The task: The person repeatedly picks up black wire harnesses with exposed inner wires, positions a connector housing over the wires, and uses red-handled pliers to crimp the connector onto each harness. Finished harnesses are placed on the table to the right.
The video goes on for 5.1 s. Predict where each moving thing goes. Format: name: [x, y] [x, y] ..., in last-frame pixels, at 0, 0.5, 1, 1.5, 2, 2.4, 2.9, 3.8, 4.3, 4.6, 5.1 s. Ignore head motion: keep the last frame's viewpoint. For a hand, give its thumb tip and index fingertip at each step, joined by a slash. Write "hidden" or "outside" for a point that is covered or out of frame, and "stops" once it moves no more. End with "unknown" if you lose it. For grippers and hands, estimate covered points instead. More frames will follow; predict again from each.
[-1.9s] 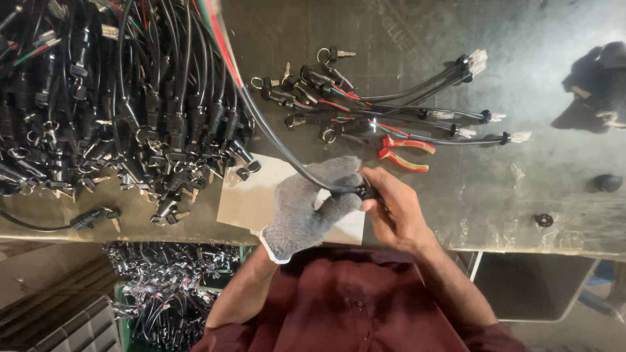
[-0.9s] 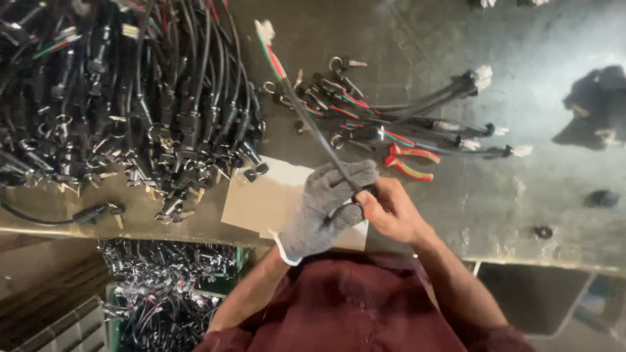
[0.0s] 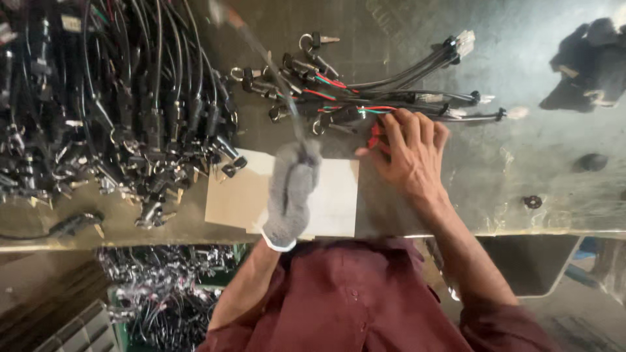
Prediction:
red-handled pliers: [379, 137] [376, 183] [373, 188] [370, 197] [362, 198] [366, 209] [355, 167] [365, 156] stops
black wire harness with key switch: [291, 110] [380, 158] [368, 163] [373, 152] [376, 144] [384, 204] [183, 155] [163, 105] stops
black wire harness with key switch: hidden hidden hidden hidden hidden hidden hidden [387, 124] [274, 204] [296, 199] [433, 236]
left hand: [304, 171]/[312, 154] [327, 196]/[342, 163] [338, 228]/[336, 166] [338, 206]/[322, 173] [338, 211]/[325, 164] [348, 241]/[352, 187] [217, 167]/[163, 131] [336, 199]/[334, 163] [350, 175]/[370, 174] [254, 177]/[288, 170] [415, 275]/[411, 223]
right hand: [361, 155]/[384, 123] [369, 184]/[364, 171] [357, 187]/[367, 172] [361, 195]/[375, 186] [346, 200]/[361, 187] [345, 208]/[352, 195] [338, 166]/[355, 130] [370, 171]/[363, 168] [334, 221]/[328, 212] [327, 214]/[331, 203] [527, 221]/[465, 237]

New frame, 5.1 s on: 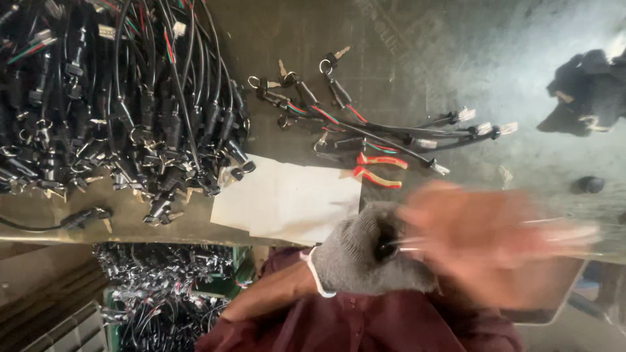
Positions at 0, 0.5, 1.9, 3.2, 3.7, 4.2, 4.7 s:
red-handled pliers: [368, 167] [368, 167] [368, 167] [371, 163] [366, 194] [362, 200] [367, 203]
black wire harness with key switch: [430, 244] [363, 200] [339, 141] [338, 140] [386, 170] [372, 154] [371, 155]
left hand: [413, 285]/[410, 233] [362, 213]/[373, 233] [358, 202]/[347, 166] [317, 182]/[325, 173] [332, 206]/[342, 173] [345, 224]/[333, 174] [342, 221]/[323, 180]
right hand: [516, 228]/[459, 242] [505, 114]/[473, 102] [359, 198]/[347, 197] [359, 178]/[376, 155] [357, 196]/[359, 180] [353, 208]/[363, 189] [356, 203]/[372, 196]

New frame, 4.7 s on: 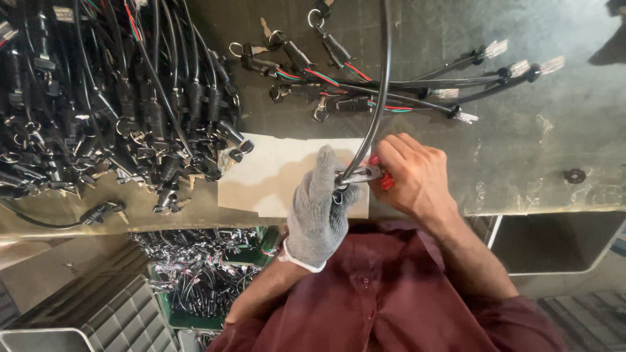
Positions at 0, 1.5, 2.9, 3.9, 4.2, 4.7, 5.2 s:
red-handled pliers: [377, 173] [367, 145] stops
black wire harness with key switch: [377, 117] [221, 131] [145, 76] stops
black wire harness with key switch: [375, 83] [375, 83] [363, 174] [457, 214] [306, 117] [268, 187] [287, 130]
left hand: [352, 193]/[325, 152] [240, 183]/[219, 143] [315, 165]/[354, 148] [396, 219]/[392, 205] [318, 155]/[319, 131] [344, 181]/[323, 152] [353, 181]/[342, 151]
right hand: [367, 171]/[384, 163] [345, 163]/[368, 129] [379, 203]/[377, 197] outside/[576, 205] [350, 158]/[347, 130] [351, 171]/[340, 148] [365, 175]/[353, 157]

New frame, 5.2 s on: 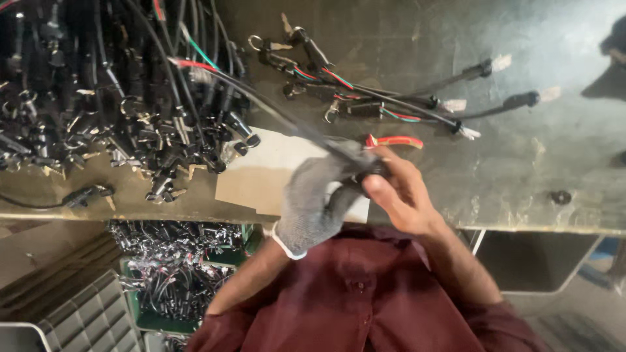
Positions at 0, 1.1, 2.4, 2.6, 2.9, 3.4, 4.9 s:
red-handled pliers: [381, 148] [381, 148] [376, 178] [378, 183] [379, 185] [374, 186] [386, 146]
black wire harness with key switch: [298, 129] [340, 103] [370, 115] [379, 119] [405, 124] [403, 125] [184, 73]
black wire harness with key switch: [386, 101] [386, 101] [386, 101] [386, 101] [386, 101] [386, 101] [405, 146]
left hand: [360, 185]/[354, 154] [350, 160]/[360, 135] [357, 203]/[341, 152] [355, 202]/[338, 153] [348, 193]/[340, 157] [352, 211]/[355, 157] [373, 201]/[385, 185]
right hand: [369, 182]/[357, 163] [358, 180]/[378, 146] [365, 188]/[374, 165] [364, 188]/[379, 174] [372, 187]/[385, 180] [359, 186]/[366, 171] [430, 139]/[400, 136]

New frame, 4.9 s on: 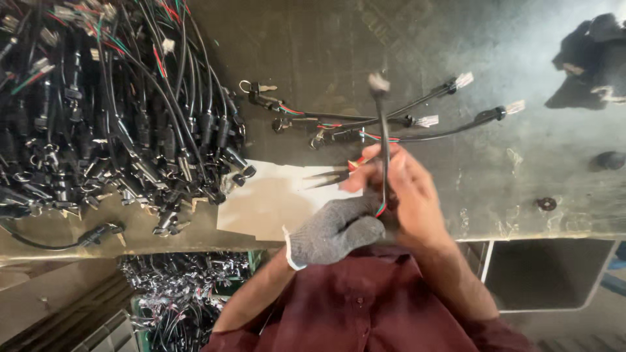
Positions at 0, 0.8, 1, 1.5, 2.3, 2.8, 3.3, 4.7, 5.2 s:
black wire harness with key switch: [385, 166] [339, 181] [349, 178] [465, 272] [293, 198] [277, 177] [272, 170] [325, 154] [300, 129]
left hand: [364, 221]/[374, 205] [293, 186]/[309, 151] [334, 188]/[347, 176] [428, 287]/[432, 274] [349, 200]/[339, 180] [366, 210]/[355, 185] [356, 196]/[349, 176] [357, 220]/[362, 206] [306, 183]/[318, 166]
right hand: [403, 159]/[378, 158] [359, 205]/[361, 198] [360, 202]/[357, 184] [576, 260]/[583, 265] [358, 204]/[367, 170] [371, 207]/[369, 182] [359, 200]/[357, 169] [366, 221]/[351, 194] [356, 191]/[365, 156]

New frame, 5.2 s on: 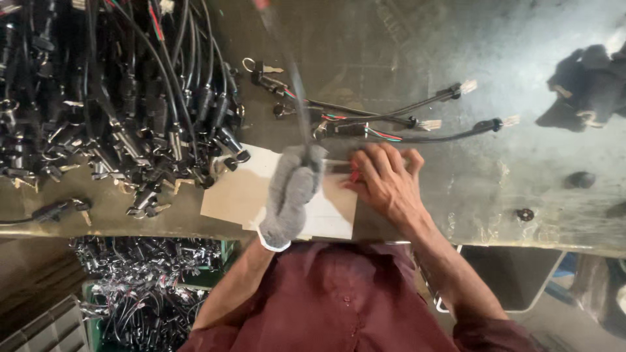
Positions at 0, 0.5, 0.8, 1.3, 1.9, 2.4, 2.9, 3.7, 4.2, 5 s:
red-handled pliers: [354, 172] [361, 186] [360, 193] [363, 200] [360, 207] [365, 214] [358, 200] [346, 178] [357, 170] [357, 170]
black wire harness with key switch: [303, 117] [389, 155] [386, 158] [388, 142] [392, 151] [397, 192] [384, 153] [164, 132] hidden hidden
black wire harness with key switch: [377, 116] [377, 116] [377, 116] [377, 116] [377, 116] [377, 116] [377, 116] [377, 116] [398, 139] [323, 219]
left hand: [304, 175]/[317, 158] [327, 205]/[335, 175] [332, 218]/[334, 162] [345, 222]/[326, 171] [332, 207]/[329, 167] [348, 250]/[358, 196] [343, 214]/[336, 166] [183, 172]/[170, 135] [350, 182]/[348, 141] [304, 187]/[316, 186]
right hand: [347, 187]/[360, 153] [363, 193]/[359, 179] [337, 190]/[363, 181] [355, 202]/[361, 184] [344, 213]/[363, 196] [337, 215]/[354, 202] [350, 200]/[356, 189] [342, 179]/[351, 146] [406, 149]/[395, 141] [341, 246]/[344, 234]

